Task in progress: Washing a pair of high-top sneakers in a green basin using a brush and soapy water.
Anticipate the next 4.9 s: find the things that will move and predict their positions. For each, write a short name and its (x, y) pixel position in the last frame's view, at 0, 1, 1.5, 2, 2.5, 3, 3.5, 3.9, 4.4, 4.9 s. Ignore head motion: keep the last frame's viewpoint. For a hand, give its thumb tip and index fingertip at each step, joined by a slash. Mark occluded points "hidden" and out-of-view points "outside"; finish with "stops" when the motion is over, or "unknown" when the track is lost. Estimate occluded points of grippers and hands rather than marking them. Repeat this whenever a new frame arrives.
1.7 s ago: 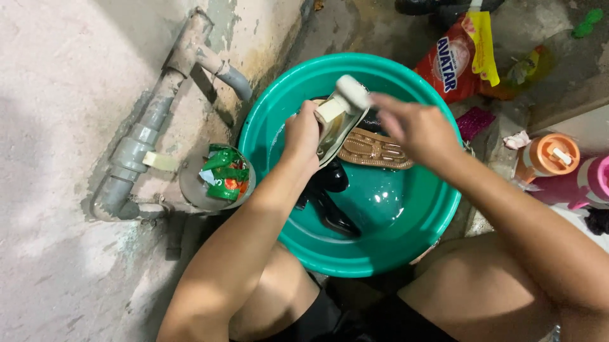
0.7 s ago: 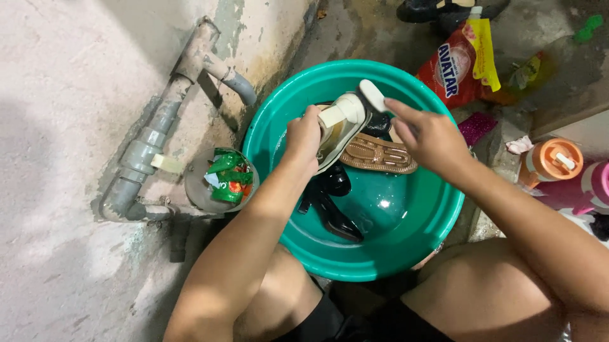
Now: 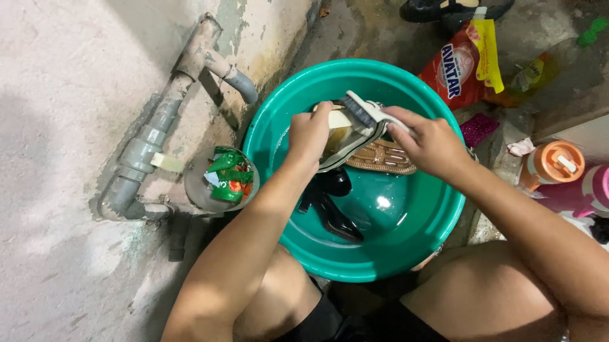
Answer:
beige high-top sneaker: (341, 136) (329, 153) (324, 157) (335, 142) (335, 145) (323, 147) (325, 158) (331, 155) (321, 152) (332, 155)
white scrub brush: (375, 114) (386, 140) (405, 137) (381, 171) (414, 108) (379, 151) (373, 157) (378, 151) (366, 157) (372, 145)
left hand: (331, 102)/(335, 120) (311, 112)/(307, 118) (301, 131)/(289, 131) (306, 91)/(304, 101) (307, 94)/(304, 102) (313, 96)/(312, 105) (318, 108)/(318, 115) (317, 124)/(310, 129) (305, 116)/(295, 119) (329, 123)/(323, 127)
right hand: (393, 130)/(385, 112) (396, 133)/(403, 164) (410, 132)/(412, 155) (380, 161)/(379, 175) (421, 125)/(406, 107) (395, 160)/(383, 143) (383, 170)/(370, 148) (385, 161)/(372, 141) (374, 169)/(366, 142) (374, 166)/(369, 146)

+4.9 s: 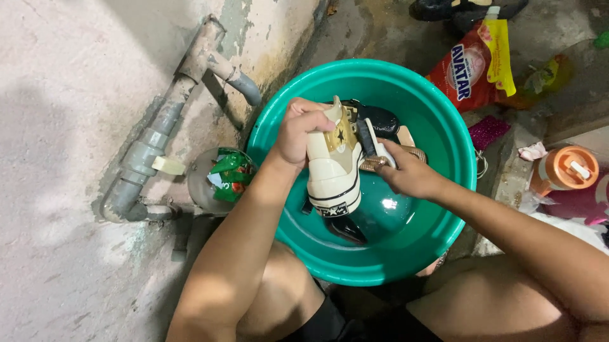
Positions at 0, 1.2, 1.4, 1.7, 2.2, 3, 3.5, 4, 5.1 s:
beige high-top sneaker: (334, 160) (343, 158) (349, 143) (343, 136) (355, 130) (350, 147) (355, 128) (360, 129) (365, 141)
white scrub brush: (376, 147) (393, 164) (399, 126) (393, 120) (372, 176) (406, 127) (370, 180) (374, 177) (361, 168)
left hand: (332, 128)/(325, 131) (330, 114)/(328, 124) (327, 96)/(324, 126) (331, 99)/(327, 126) (326, 87)/(327, 96) (318, 102)/(327, 111) (312, 97)/(315, 105) (319, 97)/(321, 104) (344, 105)/(344, 115)
right hand: (378, 169)/(373, 149) (385, 155)/(382, 165) (399, 124)/(394, 139) (396, 130)/(390, 115) (371, 180)/(381, 163) (398, 133)/(419, 138) (372, 186)/(388, 183) (377, 179)/(398, 173) (363, 176)/(382, 168)

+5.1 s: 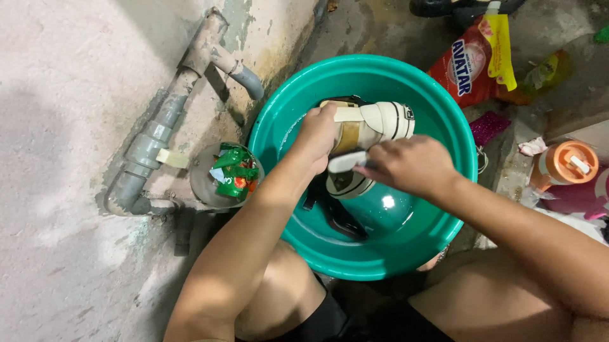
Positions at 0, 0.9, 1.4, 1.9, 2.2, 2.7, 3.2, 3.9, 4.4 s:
beige high-top sneaker: (364, 133) (370, 156) (323, 183) (353, 160) (346, 161) (356, 107) (399, 80) (429, 92) (390, 140)
white scrub brush: (360, 161) (440, 99) (401, 190) (395, 186) (382, 206) (423, 157) (569, 58) (533, 45) (471, 60)
left hand: (342, 96)/(343, 107) (355, 109)/(356, 126) (350, 154)/(337, 154) (338, 154)/(342, 152) (335, 150)/(339, 146) (317, 97)/(311, 92) (305, 80)/(303, 74) (361, 105)/(354, 89) (405, 124)/(392, 110)
right hand: (362, 168)/(381, 161) (430, 108)/(449, 121) (408, 192)/(418, 192) (409, 191)/(411, 189) (389, 202)/(388, 201) (438, 163)/(441, 157) (528, 92)/(516, 101) (478, 62)/(488, 70) (406, 123)/(444, 89)

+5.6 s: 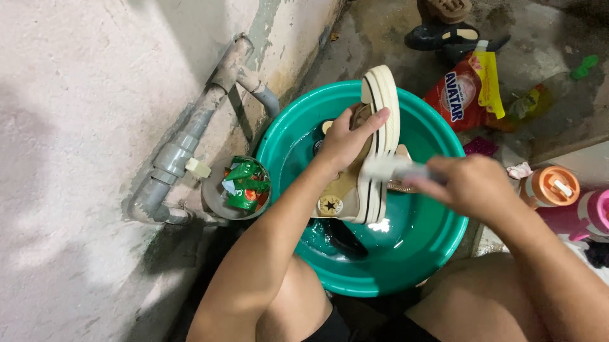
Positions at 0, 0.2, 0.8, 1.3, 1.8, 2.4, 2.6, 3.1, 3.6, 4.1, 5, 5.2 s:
beige high-top sneaker: (364, 157) (363, 161) (362, 153) (370, 168) (384, 167) (397, 154) (395, 156) (394, 156) (384, 160) (372, 151) (354, 141) (356, 127)
white scrub brush: (400, 170) (383, 192) (389, 173) (455, 128) (470, 105) (479, 108) (478, 109) (454, 130) (440, 136) (428, 159) (410, 173) (419, 143)
left hand: (382, 115)/(368, 111) (379, 114)/(368, 112) (394, 110)/(364, 103) (390, 109)/(378, 107) (392, 135)/(402, 126) (385, 113)/(400, 102) (387, 114)/(401, 114) (383, 121)/(393, 93) (370, 126)/(376, 91) (344, 109)/(367, 93) (322, 95)/(348, 91) (339, 86)/(335, 88)
right hand: (409, 189)/(426, 184) (397, 199)/(415, 193) (400, 195)/(418, 194) (439, 145)/(456, 162) (423, 140)/(449, 144) (422, 150)/(459, 155) (433, 154)/(456, 148) (477, 139)/(434, 134) (450, 144)/(424, 155) (421, 184)/(419, 181) (397, 195)/(407, 194) (397, 158)/(405, 166)

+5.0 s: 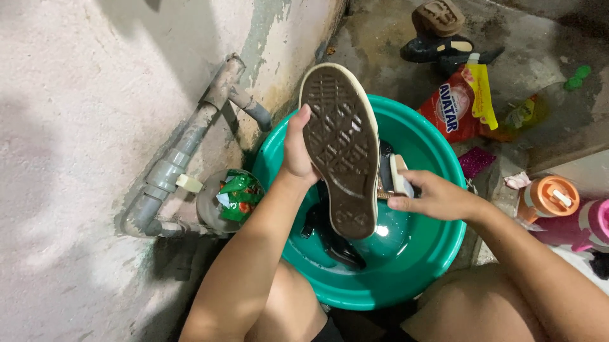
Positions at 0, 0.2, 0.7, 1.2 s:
beige high-top sneaker: (341, 150) (342, 136) (362, 148) (381, 127)
white scrub brush: (400, 181) (409, 150) (421, 144) (425, 127)
left hand: (306, 106)/(334, 100) (323, 97)/(321, 98) (380, 171)/(359, 148) (383, 177)/(396, 159)
right hand: (386, 203)/(397, 201) (388, 165)/(397, 173) (400, 141)/(403, 152) (417, 144)/(406, 149)

